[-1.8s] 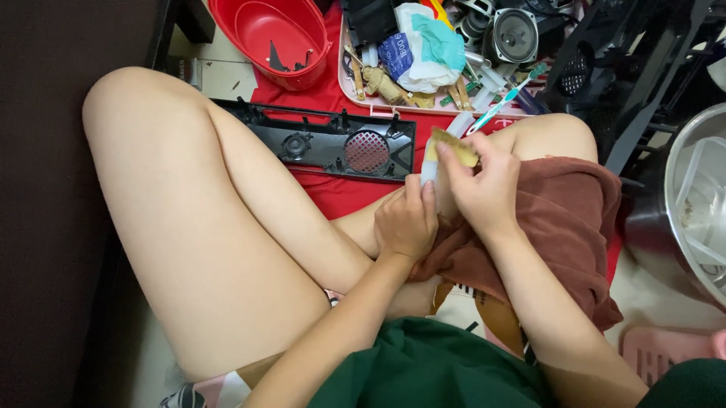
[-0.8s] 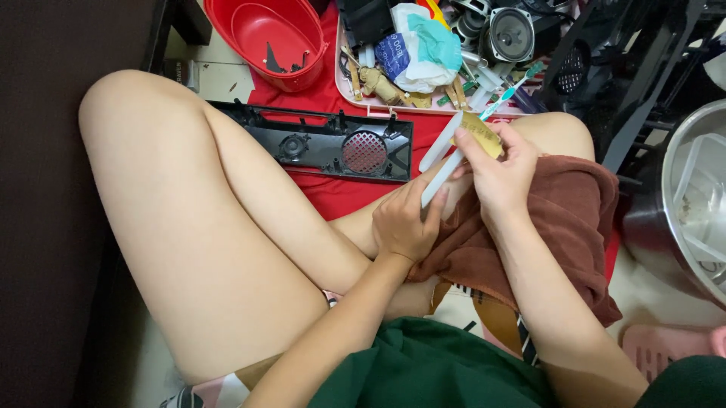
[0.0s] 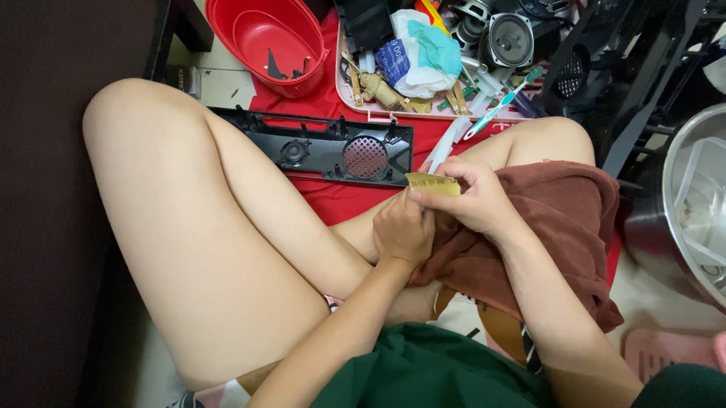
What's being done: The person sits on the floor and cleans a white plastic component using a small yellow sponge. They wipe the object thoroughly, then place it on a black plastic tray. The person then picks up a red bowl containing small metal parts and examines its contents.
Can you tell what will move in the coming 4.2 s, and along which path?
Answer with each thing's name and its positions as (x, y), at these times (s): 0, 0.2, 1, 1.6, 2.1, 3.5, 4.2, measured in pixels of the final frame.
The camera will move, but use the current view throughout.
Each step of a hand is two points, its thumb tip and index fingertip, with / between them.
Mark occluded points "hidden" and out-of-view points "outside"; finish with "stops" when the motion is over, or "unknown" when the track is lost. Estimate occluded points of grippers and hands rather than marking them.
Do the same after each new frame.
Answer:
white plastic strip: (433, 188) (431, 189) (432, 184) (447, 177) (444, 162) (453, 189) (430, 175)
small yellow sanding sponge: (433, 185) (448, 167) (440, 173) (487, 141) (432, 191) (484, 150) (423, 181)
left hand: (428, 201)/(422, 199) (441, 193)/(424, 195) (440, 192)/(422, 199) (455, 189)/(429, 198) (439, 196)/(424, 202) (456, 197)/(430, 196) (449, 200)/(423, 209)
right hand: (413, 201)/(430, 198) (425, 170)/(439, 166) (422, 167)/(438, 171) (483, 127)/(487, 132) (424, 194)/(433, 187) (484, 140)/(486, 146) (417, 180)/(427, 169)

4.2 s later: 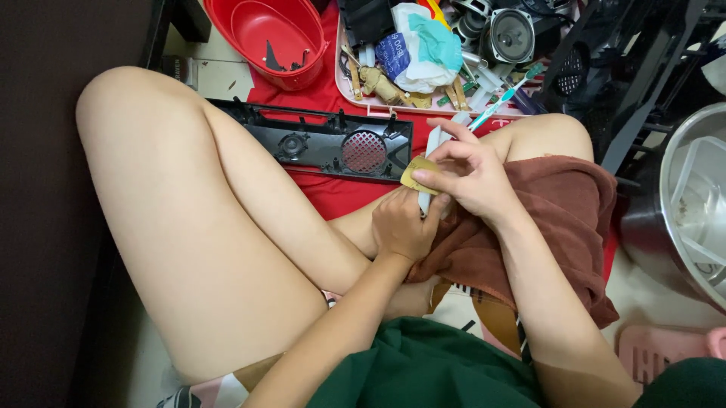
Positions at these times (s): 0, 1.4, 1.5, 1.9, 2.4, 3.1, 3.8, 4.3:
white plastic strip: (429, 170) (451, 183) (448, 184) (377, 159) (405, 171) (411, 176) (423, 180) (357, 147)
small yellow sanding sponge: (422, 176) (481, 136) (478, 138) (409, 166) (442, 163) (425, 176) (450, 173) (412, 172)
left hand: (448, 196)/(422, 204) (458, 191)/(439, 178) (462, 195)/(439, 172) (380, 153)/(400, 151) (384, 159)/(417, 191) (393, 163)/(405, 206) (412, 157)/(429, 207) (345, 151)/(379, 154)
right hand: (417, 175)/(426, 164) (481, 122)/(487, 125) (481, 126)/(487, 131) (413, 161)/(417, 162) (425, 148)/(433, 145) (413, 153)/(412, 145) (443, 155)/(436, 155) (414, 164)/(414, 161)

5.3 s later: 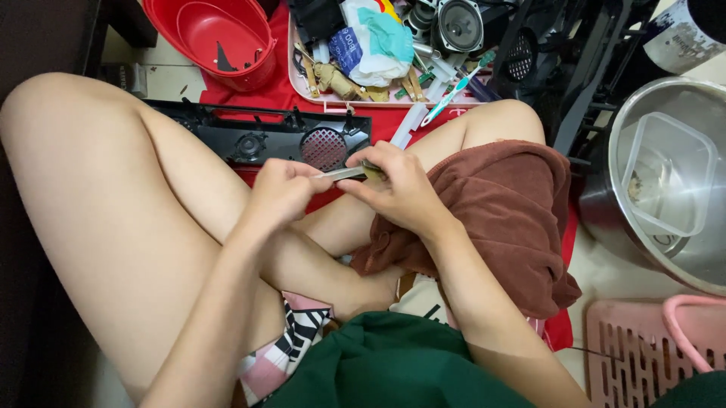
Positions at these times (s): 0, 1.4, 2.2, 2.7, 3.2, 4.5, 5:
white plastic strip: (346, 173) (364, 81) (272, 146) (278, 156) stops
small yellow sanding sponge: (372, 168) (398, 126) (310, 140) (308, 149) hidden (403, 130) (401, 132)
black plastic speaker panel: (261, 141) (275, 127) (291, 132) (291, 133) (291, 134) (288, 135) (285, 133)
left hand: (325, 182)/(325, 183) (282, 154)/(283, 155) (308, 157)/(293, 160) (303, 164)/(303, 163) (288, 146)/(312, 157) (280, 146)/(289, 161) (279, 141)/(287, 156)
right hand: (345, 184)/(350, 165) (379, 115)/(379, 113) (296, 141)/(300, 142) (301, 155)/(307, 153) (305, 156)/(311, 159) (391, 132)/(404, 133) (390, 133)/(402, 134)

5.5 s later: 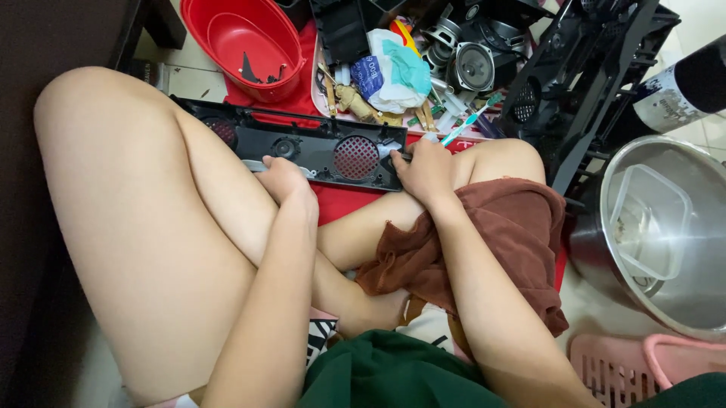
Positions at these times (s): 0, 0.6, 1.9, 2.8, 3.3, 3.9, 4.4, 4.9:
white plastic strip: (261, 168) (259, 169) (256, 171) (254, 176) (258, 176) (266, 186) stops
white plastic strip: (429, 138) (429, 138) (429, 138) (429, 138) (429, 138) (418, 149) (410, 158) (379, 184)
small yellow sanding sponge: (406, 156) (405, 157) (402, 158) (392, 168) (405, 155) hidden hidden (402, 182)
black plastic speaker panel: (292, 145) (292, 146) (286, 145) (273, 152) stops
left hand: (259, 158)/(254, 168) (264, 156)/(252, 170) (269, 155)/(287, 171) (256, 167)/(257, 175) (253, 165)/(254, 175) (252, 167)/(257, 177) (261, 161)/(266, 174) (361, 176)/(368, 185)
right hand: (395, 156)/(406, 158) (395, 158)/(407, 161) (390, 158)/(402, 165) (372, 170)/(399, 186) (384, 151)/(397, 163) (406, 163)/(418, 156) (400, 150)/(423, 149) (369, 182)/(373, 187)

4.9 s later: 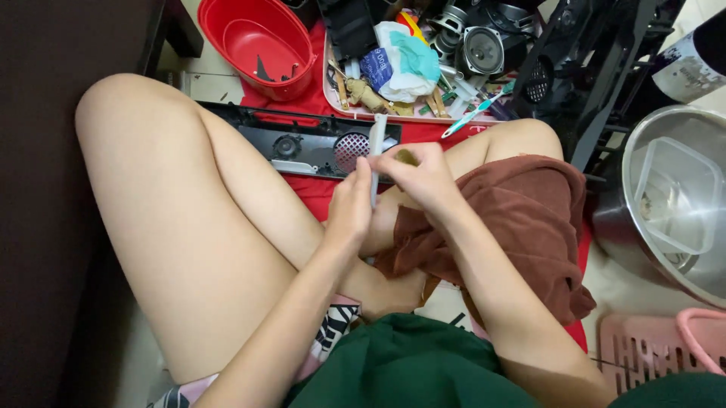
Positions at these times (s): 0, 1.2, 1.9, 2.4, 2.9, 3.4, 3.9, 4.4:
white plastic strip: (375, 156) (367, 187) (360, 167) (360, 180) (367, 178) (352, 172) (358, 171) (371, 176)
small yellow sanding sponge: (403, 160) (373, 187) (375, 182) (383, 186) (382, 189) (365, 197) (364, 209) (387, 170)
left hand: (364, 158)/(374, 169) (346, 178)/(367, 193) (349, 168)/(367, 189) (352, 176)/(369, 197) (363, 185)/(373, 197) (347, 176)/(359, 180) (350, 177)/(362, 182) (365, 183)/(374, 189)
right hand: (371, 162)/(375, 167) (367, 192)/(382, 165) (374, 180)/(379, 172) (379, 177)/(382, 174) (381, 177)/(382, 173) (374, 190)/(373, 184) (366, 204)/(366, 196) (398, 166)/(402, 162)

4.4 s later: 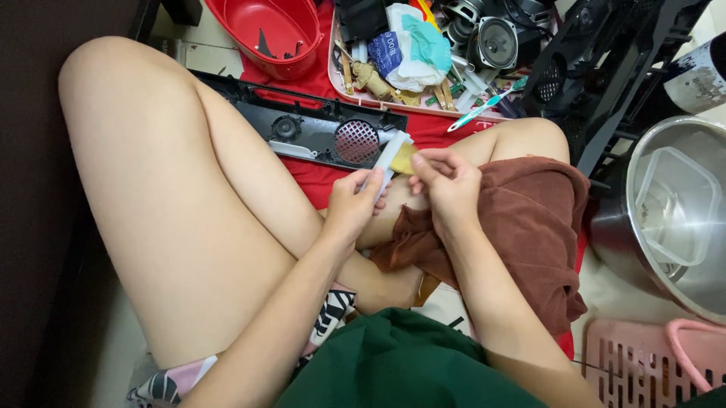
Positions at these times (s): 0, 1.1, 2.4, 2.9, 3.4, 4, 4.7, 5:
white plastic strip: (387, 164) (387, 167) (378, 161) (384, 162) (380, 161) (393, 186) (395, 194) (386, 197)
small yellow sanding sponge: (405, 159) (408, 157) (381, 180) (394, 171) (398, 166) (420, 160) (428, 148) (407, 152)
left hand: (380, 171)/(387, 178) (382, 171)/(390, 180) (369, 166)/(380, 173) (378, 165)/(383, 171) (356, 161)/(374, 166) (385, 182)/(394, 193) (388, 179)/(398, 194) (384, 172)/(396, 190)
right hand: (417, 156)/(421, 152) (418, 153)/(423, 151) (384, 187)/(389, 178) (402, 166)/(405, 159) (399, 161)/(409, 155) (418, 155)/(428, 148) (428, 146)/(435, 148) (410, 157)/(416, 155)

